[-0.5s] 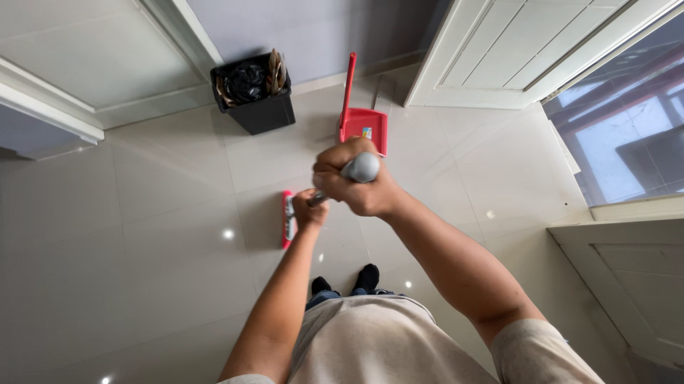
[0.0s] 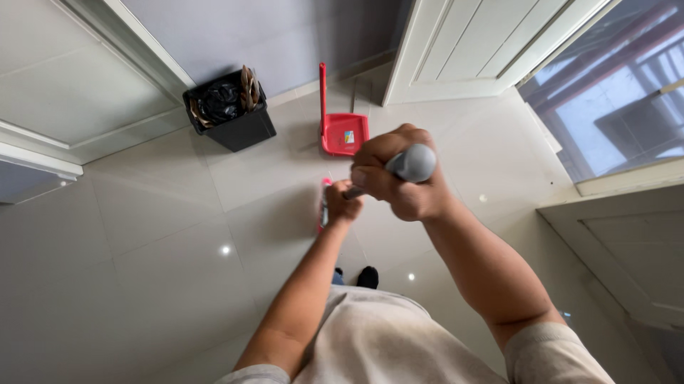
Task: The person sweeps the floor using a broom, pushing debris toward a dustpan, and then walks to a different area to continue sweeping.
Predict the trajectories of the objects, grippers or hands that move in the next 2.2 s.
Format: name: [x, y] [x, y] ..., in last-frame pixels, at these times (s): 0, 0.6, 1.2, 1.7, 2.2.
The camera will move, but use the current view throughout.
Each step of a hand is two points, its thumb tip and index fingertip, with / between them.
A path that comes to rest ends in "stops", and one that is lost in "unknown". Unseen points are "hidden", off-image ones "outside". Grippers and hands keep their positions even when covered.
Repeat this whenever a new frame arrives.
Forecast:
red broom with grey handle: [354, 192] [364, 156] [378, 150] [442, 136] [450, 126]
left hand: [358, 188]/[355, 195] [368, 158]/[370, 162] [371, 152]/[367, 161] [427, 147]/[422, 156] [428, 140]/[422, 148]
right hand: [367, 173]/[385, 186] [384, 121]/[404, 135] [435, 117]/[459, 126] [498, 72]/[524, 93] [512, 68]/[539, 75]

